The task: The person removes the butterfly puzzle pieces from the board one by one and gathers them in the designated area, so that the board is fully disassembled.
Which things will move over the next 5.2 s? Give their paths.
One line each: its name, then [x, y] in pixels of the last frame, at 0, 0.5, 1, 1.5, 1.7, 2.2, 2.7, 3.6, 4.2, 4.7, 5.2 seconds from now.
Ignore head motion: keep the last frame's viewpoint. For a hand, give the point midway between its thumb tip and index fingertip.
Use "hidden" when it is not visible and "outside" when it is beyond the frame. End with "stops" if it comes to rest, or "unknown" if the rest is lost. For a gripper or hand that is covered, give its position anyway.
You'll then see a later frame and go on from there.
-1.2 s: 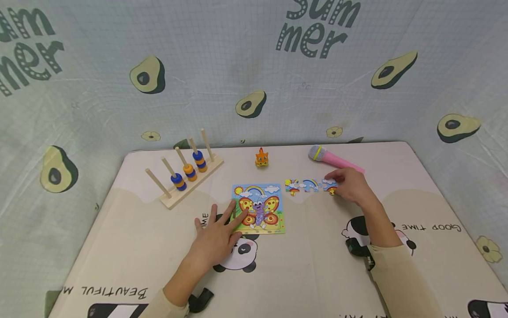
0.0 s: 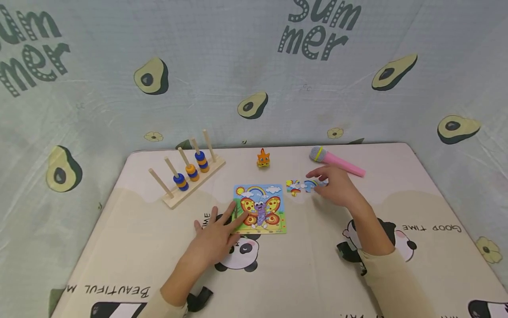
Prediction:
right hand: [309, 183] [270, 193] [245, 203] [241, 206] [241, 207] [242, 206] [242, 206] [241, 206] [242, 206] [242, 204] [248, 199]

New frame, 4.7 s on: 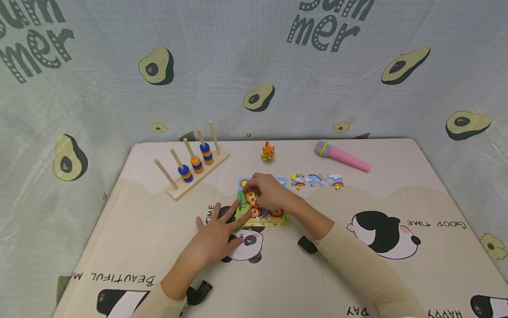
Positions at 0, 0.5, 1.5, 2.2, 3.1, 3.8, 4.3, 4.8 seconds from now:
butterfly left wing puzzle piece: [251, 197] [257, 194] [284, 189] [302, 191] [303, 196] stops
right hand: [247, 198] [253, 192] [281, 187] [297, 189] [301, 194] stops

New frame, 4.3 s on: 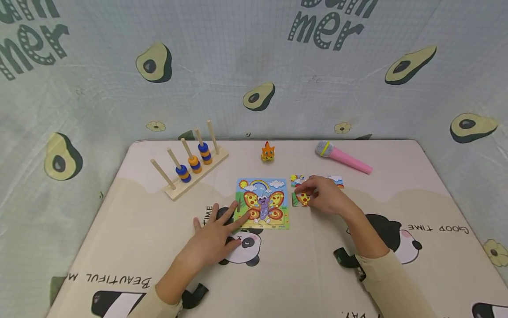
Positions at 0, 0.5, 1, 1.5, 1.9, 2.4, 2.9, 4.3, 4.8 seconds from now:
right hand: [300, 197] [301, 197] [300, 197] [300, 197] [297, 197] [281, 199] [263, 198] stops

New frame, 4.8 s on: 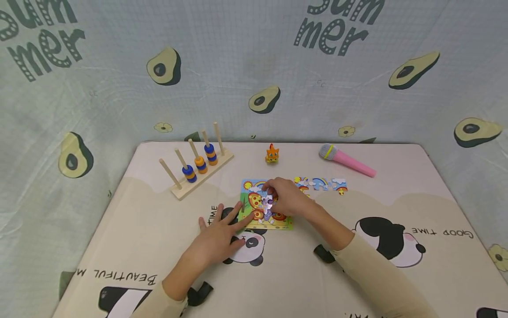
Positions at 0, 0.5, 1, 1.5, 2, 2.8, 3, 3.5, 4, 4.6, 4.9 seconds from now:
purple butterfly body puzzle piece: [268, 202] [267, 200] [268, 199] [272, 201] [281, 198] [309, 198] [316, 199] [324, 200] stops
right hand: [263, 201] [264, 200] [265, 199] [269, 198] [278, 197] [305, 198] [312, 198] [322, 198] stops

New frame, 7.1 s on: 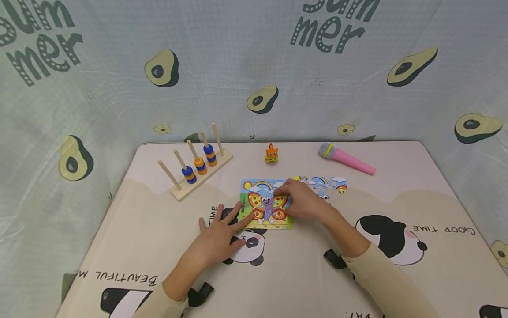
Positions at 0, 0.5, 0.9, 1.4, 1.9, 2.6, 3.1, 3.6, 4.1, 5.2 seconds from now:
butterfly right wing puzzle piece: [280, 201] [280, 202] [280, 201] [280, 200] [279, 200] [282, 200] [291, 198] [306, 196] [325, 194] [343, 195]
right hand: [277, 203] [276, 204] [276, 204] [277, 202] [276, 203] [283, 201] [291, 200] [306, 197] [325, 195] [343, 195]

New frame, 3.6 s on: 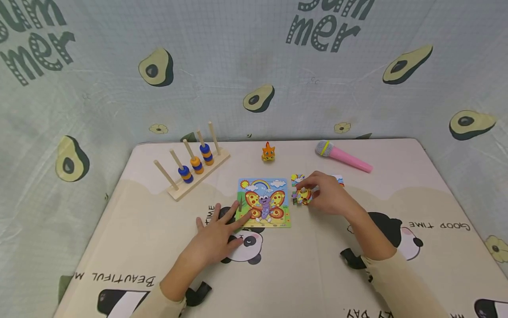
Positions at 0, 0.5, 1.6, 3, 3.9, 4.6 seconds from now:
butterfly right wing puzzle piece: [303, 194] [321, 193] [339, 193] [340, 196] [340, 196] hidden
right hand: [303, 195] [321, 193] [339, 194] [340, 197] [339, 197] [310, 196]

